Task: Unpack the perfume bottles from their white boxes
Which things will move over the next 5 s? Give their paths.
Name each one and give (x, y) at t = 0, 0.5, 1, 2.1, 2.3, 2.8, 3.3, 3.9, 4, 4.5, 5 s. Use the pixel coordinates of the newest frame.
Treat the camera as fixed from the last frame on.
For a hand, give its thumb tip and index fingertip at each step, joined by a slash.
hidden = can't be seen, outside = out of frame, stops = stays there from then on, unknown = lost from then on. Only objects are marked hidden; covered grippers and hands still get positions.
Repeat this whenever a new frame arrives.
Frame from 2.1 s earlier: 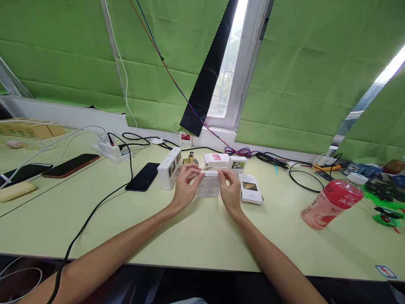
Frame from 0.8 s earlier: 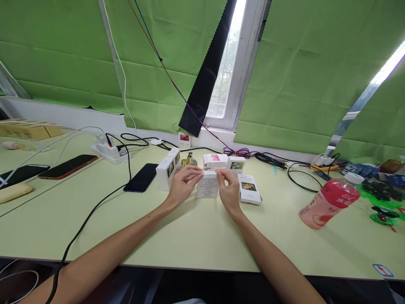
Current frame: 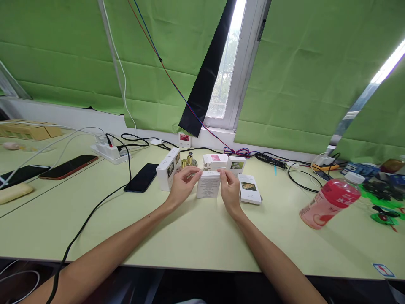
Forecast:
white perfume box with green picture: (208, 185) (208, 185) (209, 185) (210, 186) (210, 186) (210, 187) (211, 187) (214, 187) (215, 186) (218, 183) (220, 177)
left hand: (202, 173)/(203, 174) (204, 174)/(203, 174) (204, 174)/(203, 174) (212, 187)/(215, 174) (212, 194)/(219, 177) (214, 195)/(218, 178) (215, 200)/(218, 176) (218, 200)/(220, 177) (219, 200)/(221, 177) (219, 197)/(222, 174) (227, 184)/(227, 166)
right hand: (223, 170)/(216, 171) (223, 172)/(216, 171) (223, 173)/(215, 173) (224, 172)/(220, 170) (224, 170)/(219, 170) (220, 172)/(215, 170) (218, 173)/(216, 166) (226, 173)/(220, 173) (228, 173)/(221, 174) (232, 175)/(227, 172) (233, 172)/(232, 168)

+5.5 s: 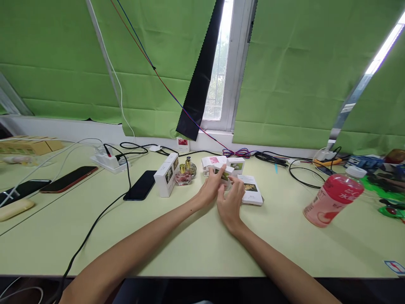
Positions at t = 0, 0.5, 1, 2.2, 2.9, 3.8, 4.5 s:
white perfume box with pink picture: (214, 161) (214, 161) (214, 161) (214, 161) (213, 162) (207, 165) (206, 174)
left hand: (225, 184)/(227, 165) (226, 180)/(227, 162) (220, 184)/(223, 162) (191, 176)/(185, 161) (191, 178)/(183, 161) (192, 180)/(191, 171) (199, 190)/(198, 186)
right hand: (225, 186)/(227, 177) (219, 191)/(216, 185) (218, 193)/(214, 187) (209, 193)/(202, 182) (207, 179)/(204, 171) (211, 180)/(207, 175) (217, 188)/(212, 183)

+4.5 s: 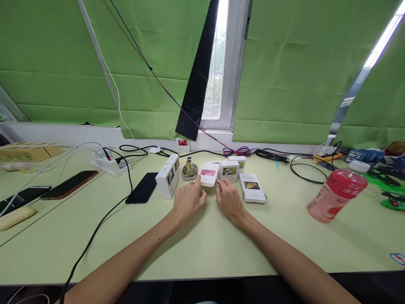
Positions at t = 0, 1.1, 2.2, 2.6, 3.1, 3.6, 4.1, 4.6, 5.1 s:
white perfume box with pink picture: (208, 174) (202, 191) (202, 191) (199, 190) (201, 192) (204, 190) (205, 187) (202, 189) (198, 198)
pink glass perfume bottle with gold cap: hidden (223, 204) (227, 198) (227, 195) (225, 191) (226, 188) (228, 185) stops
left hand: (201, 190)/(200, 186) (226, 208)/(229, 195) (221, 205)/(230, 190) (217, 201)/(221, 192) (203, 212)/(216, 188) (202, 207)/(217, 185) (207, 201)/(215, 190) (210, 189)/(215, 178) (209, 194)/(217, 195)
right hand: (220, 187)/(214, 183) (225, 192)/(219, 197) (232, 179)/(226, 184) (232, 176)/(227, 178) (219, 186)/(219, 179) (219, 183)/(221, 176) (224, 179)/(226, 174) (222, 182)/(223, 176) (223, 179)/(223, 177)

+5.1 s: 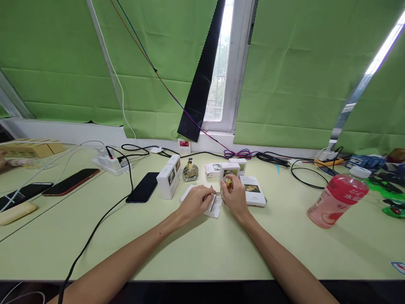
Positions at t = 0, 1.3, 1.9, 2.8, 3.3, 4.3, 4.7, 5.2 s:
white perfume box with pink picture: (199, 198) (204, 195) (206, 194) (206, 197) (207, 197) stops
left hand: (209, 195)/(217, 196) (215, 197)/(213, 192) (215, 204)/(215, 190) (214, 207)/(214, 192) (215, 206)/(215, 193) (219, 204)/(218, 187) (219, 202)/(216, 186) (216, 206)/(216, 186)

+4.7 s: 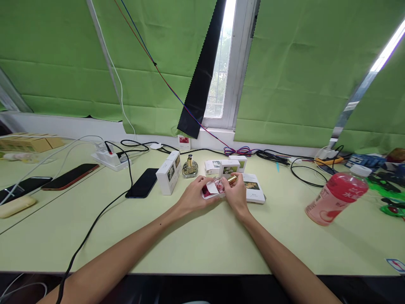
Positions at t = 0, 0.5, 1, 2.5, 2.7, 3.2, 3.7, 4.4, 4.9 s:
right hand: (224, 177)/(230, 175) (223, 178)/(229, 176) (223, 178)/(227, 176) (220, 179)/(224, 177) (220, 180)/(223, 177) (219, 181)/(222, 179) (219, 181)/(223, 181) (220, 179)/(219, 182) (218, 181)/(216, 182)

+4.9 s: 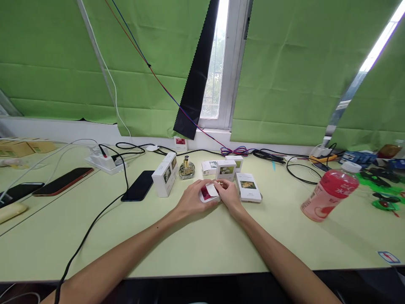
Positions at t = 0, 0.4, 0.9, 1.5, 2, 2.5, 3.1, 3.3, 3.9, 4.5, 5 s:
left hand: (217, 201)/(215, 183) (218, 202)/(214, 183) (218, 200)/(213, 183) (217, 198)/(212, 181) (217, 198)/(213, 182) (218, 198)/(213, 181) (216, 196)/(211, 178) (216, 195)/(210, 178) (216, 195)/(204, 182) (213, 192)/(200, 182) (201, 180)/(200, 183)
right hand: (215, 181)/(213, 183) (219, 179)/(214, 184) (218, 180)/(217, 185) (214, 182)/(213, 187) (214, 182)/(212, 189) (217, 177)/(214, 186) (224, 174)/(224, 177) (221, 175)/(222, 177) (219, 179)/(219, 174) (221, 175)/(217, 173) (219, 174)/(216, 174)

